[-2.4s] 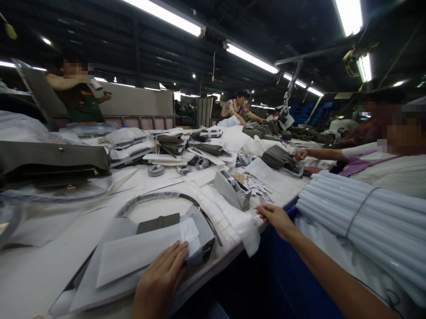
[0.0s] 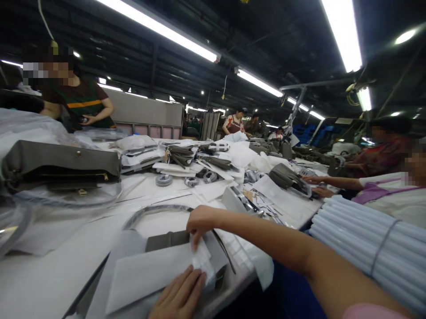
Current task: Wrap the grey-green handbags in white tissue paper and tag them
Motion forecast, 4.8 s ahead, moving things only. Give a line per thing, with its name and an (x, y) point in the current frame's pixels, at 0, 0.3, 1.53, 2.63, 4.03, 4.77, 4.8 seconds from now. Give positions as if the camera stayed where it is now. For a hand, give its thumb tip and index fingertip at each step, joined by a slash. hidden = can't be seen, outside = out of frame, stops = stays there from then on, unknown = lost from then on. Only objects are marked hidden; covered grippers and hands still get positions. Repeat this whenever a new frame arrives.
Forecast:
grey-green handbag in white tissue: (160, 269) (156, 270) (158, 263) (160, 240) (157, 230) (170, 216) (173, 215)
white tissue strip: (202, 259) (201, 257) (203, 256) (195, 217) (181, 206) (191, 194) (193, 195)
white tissue strip: hidden hidden hidden (238, 244) (229, 234) outside outside
right hand: (194, 249)/(199, 235) (195, 215)/(194, 216) (210, 288)/(199, 259) (166, 287)/(165, 260) (217, 243)/(215, 244) (138, 278)/(131, 260) (140, 276)/(132, 259)

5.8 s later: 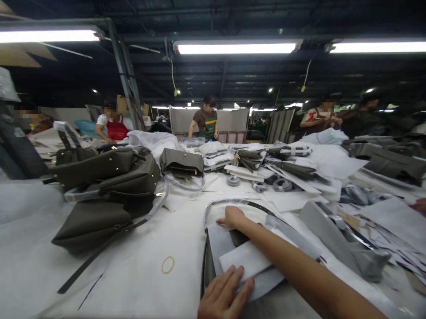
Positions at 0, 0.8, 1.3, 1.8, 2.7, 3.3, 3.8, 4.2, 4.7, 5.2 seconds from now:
grey-green handbag in white tissue: (256, 253) (245, 257) (251, 260) (255, 258) (260, 257) (252, 260) (254, 264) (259, 258) (264, 260) (266, 260)
white tissue strip: hidden hidden hidden hidden (293, 255) (294, 255) (294, 256) (295, 256) (300, 260) (302, 259)
white tissue strip: (223, 222) (219, 214) (221, 216) (221, 219) (237, 276) (239, 283) (240, 283) (243, 284) (251, 300) outside
left hand: (242, 292)/(253, 280) (240, 293)/(253, 280) (241, 294)/(253, 285) (241, 295)/(253, 282) (232, 295)/(241, 278) (234, 298)/(245, 279) (236, 299)/(246, 282) (236, 300)/(246, 281) (236, 299)/(249, 281) (237, 293)/(251, 277)
right hand: (219, 217)/(225, 214) (218, 207)/(218, 206) (213, 208)/(215, 209) (222, 227)/(222, 228) (257, 318)/(244, 317) (231, 234)/(236, 243) (235, 247)/(228, 248) (268, 312)/(255, 289) outside outside

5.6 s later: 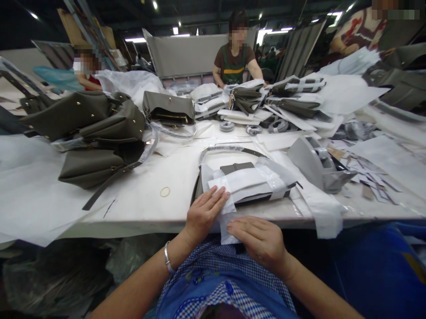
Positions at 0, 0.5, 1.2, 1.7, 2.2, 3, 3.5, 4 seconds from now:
white tissue strip: (227, 217) (225, 207) (224, 212) (225, 210) (226, 211) (226, 214) (218, 204) (225, 214)
right hand: (242, 232)/(229, 231) (240, 216)/(230, 204) (233, 212)/(224, 209) (242, 235)/(227, 229) (233, 209)/(232, 211) (239, 216)/(233, 209) (226, 224)/(222, 223) (233, 220)/(226, 220)

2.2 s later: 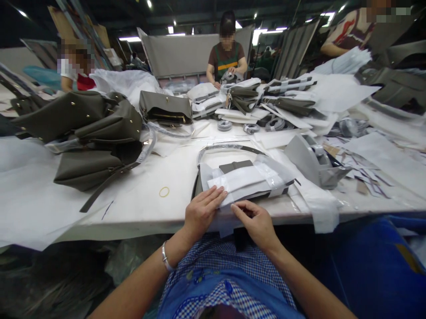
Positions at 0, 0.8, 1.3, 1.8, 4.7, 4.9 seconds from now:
white tissue strip: (226, 209) (226, 213) (218, 203) (225, 212) (222, 187) (221, 186)
right hand: (232, 207)/(231, 210) (238, 214)/(233, 208) (226, 222)/(222, 221) (233, 218)/(226, 218) unknown

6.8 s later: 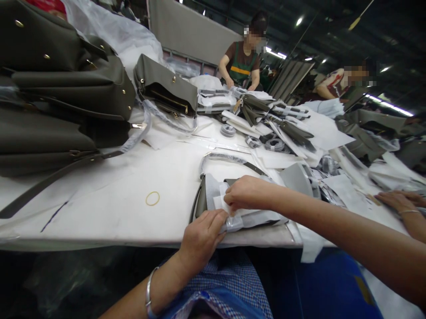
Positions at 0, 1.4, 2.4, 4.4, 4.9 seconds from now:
white tissue strip: (230, 213) (230, 207) (232, 210) (234, 211) (223, 206)
left hand: (224, 224)/(230, 215) (226, 225)/(238, 219) stops
right hand: (233, 209)/(235, 207) (229, 197)/(220, 175) (230, 185)/(228, 187) (220, 192)/(217, 185) (277, 185)/(273, 178)

